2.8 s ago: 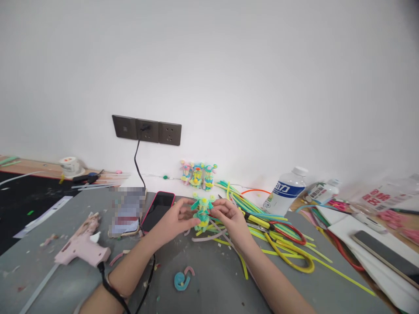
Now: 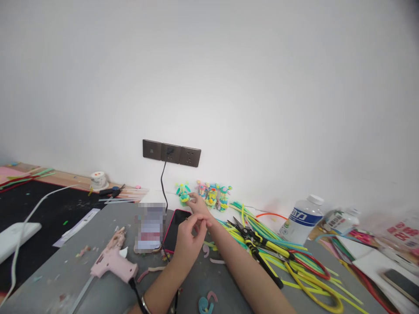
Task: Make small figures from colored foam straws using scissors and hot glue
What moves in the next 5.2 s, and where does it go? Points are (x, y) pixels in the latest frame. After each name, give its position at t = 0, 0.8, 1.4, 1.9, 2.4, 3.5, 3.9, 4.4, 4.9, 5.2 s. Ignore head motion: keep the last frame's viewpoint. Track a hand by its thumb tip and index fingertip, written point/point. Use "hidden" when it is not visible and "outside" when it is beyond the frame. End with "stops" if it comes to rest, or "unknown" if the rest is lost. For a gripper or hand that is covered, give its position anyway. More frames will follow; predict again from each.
pale pink fuzzy straw: hidden hidden hidden hidden hidden outside outside (289, 308) (272, 282) (232, 249)
left hand: (204, 220)/(210, 222) (205, 220)/(210, 220) (205, 220)/(210, 221) (205, 221)/(210, 220) (199, 216)/(203, 212) (221, 242)/(221, 253) (220, 239)/(221, 250) (220, 237)/(221, 246) (221, 241)/(221, 240) (225, 247)/(224, 243)
right hand: (184, 199)/(185, 196) (189, 204)/(191, 200) (189, 204)/(191, 201) (189, 206)/(192, 202) (189, 204)/(192, 200) (247, 256)/(247, 253) (248, 260)/(244, 257) (257, 256)/(256, 259) (258, 249)/(250, 246) (246, 254)/(242, 258)

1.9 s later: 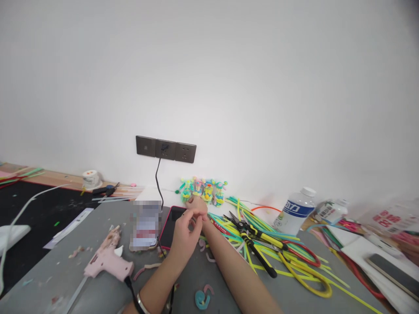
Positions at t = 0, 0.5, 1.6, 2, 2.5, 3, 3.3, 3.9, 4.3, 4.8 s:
pale pink fuzzy straw: hidden hidden (278, 307) (278, 307) (282, 296) (266, 273) (227, 243) (231, 249) (232, 248) (211, 213)
black and yellow scissors: (243, 227) (243, 227) (243, 227) (243, 227) (243, 227) (243, 227) (243, 227) (243, 227) (244, 227) (283, 217)
left hand: (201, 217)/(206, 216) (195, 212)/(198, 208) (217, 237)/(217, 248) (216, 234)/(217, 244) (215, 232)/(217, 240) (217, 236)/(217, 234) (221, 241)/(220, 237) (214, 238)/(214, 243) (215, 236)/(212, 244) (202, 212)/(198, 220)
right hand: (185, 202)/(188, 199) (185, 200)/(188, 196) (242, 249)/(242, 246) (244, 252)/(240, 250) (252, 248)/(251, 251) (253, 242)/(246, 239) (242, 247)/(237, 251) (248, 246)/(251, 242) (251, 247)/(255, 246) (289, 233)/(287, 235)

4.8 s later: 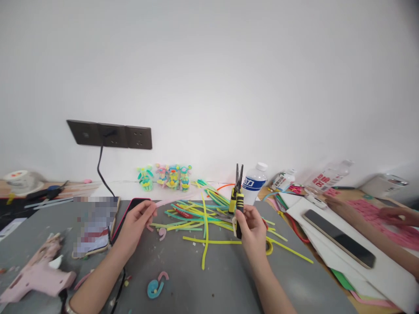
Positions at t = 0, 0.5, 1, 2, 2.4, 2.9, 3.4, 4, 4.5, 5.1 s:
teal, yellow and pink fuzzy figure: (185, 177) (185, 177) (185, 177) (185, 177) (177, 193) (188, 179) (182, 177) (188, 186) stops
pale pink fuzzy straw: (168, 202) (170, 211) (169, 212) (174, 218) (167, 214) (165, 213) (163, 213) (163, 214) (168, 216) (166, 218)
black and yellow scissors: (238, 194) (214, 195) (202, 201) (201, 208) stops
left hand: (156, 204)/(155, 212) (160, 212)/(160, 216) (157, 210)/(159, 205) (167, 221)/(168, 222) (165, 219)/(167, 221) (164, 218)/(168, 220) stops
right hand: (238, 209)/(238, 211) (218, 220)/(221, 218) (211, 217)/(210, 214) (223, 211)/(222, 213) (192, 199)/(183, 192) (187, 184)/(187, 181) (182, 177)/(181, 174) (205, 178)/(205, 175) (214, 193)/(215, 189) (210, 194)/(213, 190)

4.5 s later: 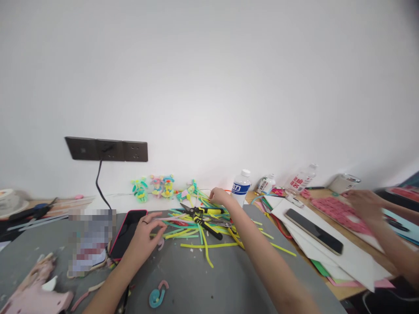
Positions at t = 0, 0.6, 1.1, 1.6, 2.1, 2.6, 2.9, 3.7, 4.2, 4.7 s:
pale pink fuzzy straw: (170, 219) (171, 220) (157, 218) stops
bunch of yellow fuzzy straws: (205, 241) (205, 241) (205, 241) (204, 246) (203, 225) (182, 228) (196, 209) (181, 221) (168, 219) (153, 219)
left hand: (163, 226)/(165, 229) (160, 227)/(164, 227) (166, 232)/(167, 237) (164, 231)/(167, 237) (166, 229)/(169, 234) (167, 231)/(171, 231) (168, 233)/(173, 227) (168, 226)/(178, 224) (165, 222)/(164, 239) (159, 217)/(163, 210)
right hand: (207, 200)/(208, 197) (204, 201)/(206, 198) (205, 251)/(201, 232) (211, 253)/(200, 250) (198, 228)/(194, 236) (179, 227)/(178, 233) (196, 200)/(199, 215) (183, 197)/(187, 206) (195, 197)/(193, 197) (214, 244)/(210, 249)

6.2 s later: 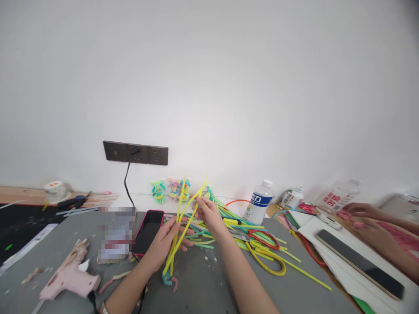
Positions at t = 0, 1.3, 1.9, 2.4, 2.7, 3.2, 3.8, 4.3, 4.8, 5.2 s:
bunch of yellow fuzzy straws: (181, 225) (189, 225) (189, 224) (188, 226) (190, 225) (192, 224) (184, 220) (194, 220) (196, 222) (197, 222)
left hand: (184, 222)/(187, 220) (188, 225)/(192, 232) (190, 228)/(197, 236) (191, 231)/(193, 242) (191, 230)/(195, 241) (194, 238)/(197, 245) (187, 226)/(187, 236) (191, 231)/(195, 242) (193, 239)/(199, 244) (193, 238)/(196, 256)
right hand: (195, 198)/(191, 200) (193, 201)/(192, 206) (194, 200)/(193, 203) (195, 199)/(193, 198) (196, 198)/(196, 194) (195, 202)/(194, 195) (197, 198)/(191, 211) (194, 202)/(191, 211) (196, 202)/(196, 211) (198, 201)/(195, 206)

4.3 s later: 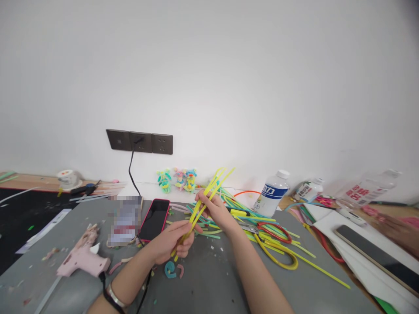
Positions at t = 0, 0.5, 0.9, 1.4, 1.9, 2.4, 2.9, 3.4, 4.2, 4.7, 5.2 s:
bunch of yellow fuzzy straws: (199, 211) (202, 212) (203, 213) (201, 213) (202, 209) (203, 205) (205, 202) (207, 205) (210, 212) (201, 212) (198, 214)
left hand: (196, 222)/(200, 233) (198, 230)/(205, 234) (198, 229)/(202, 246) (195, 221)/(203, 238) (194, 219)/(198, 240) (192, 218)/(199, 232) (193, 218)/(190, 244) (194, 222)/(189, 245) (198, 227)/(201, 250) (197, 225)/(200, 236) (195, 222)/(194, 239)
right hand: (199, 193)/(196, 201) (202, 192)/(202, 201) (204, 191)/(201, 197) (201, 192)/(196, 189) (203, 192)/(201, 190) (204, 190)/(206, 187) (206, 188)/(208, 187) (214, 184)/(209, 187) (216, 185)/(219, 193) (205, 190)/(208, 198) (201, 190)/(203, 197)

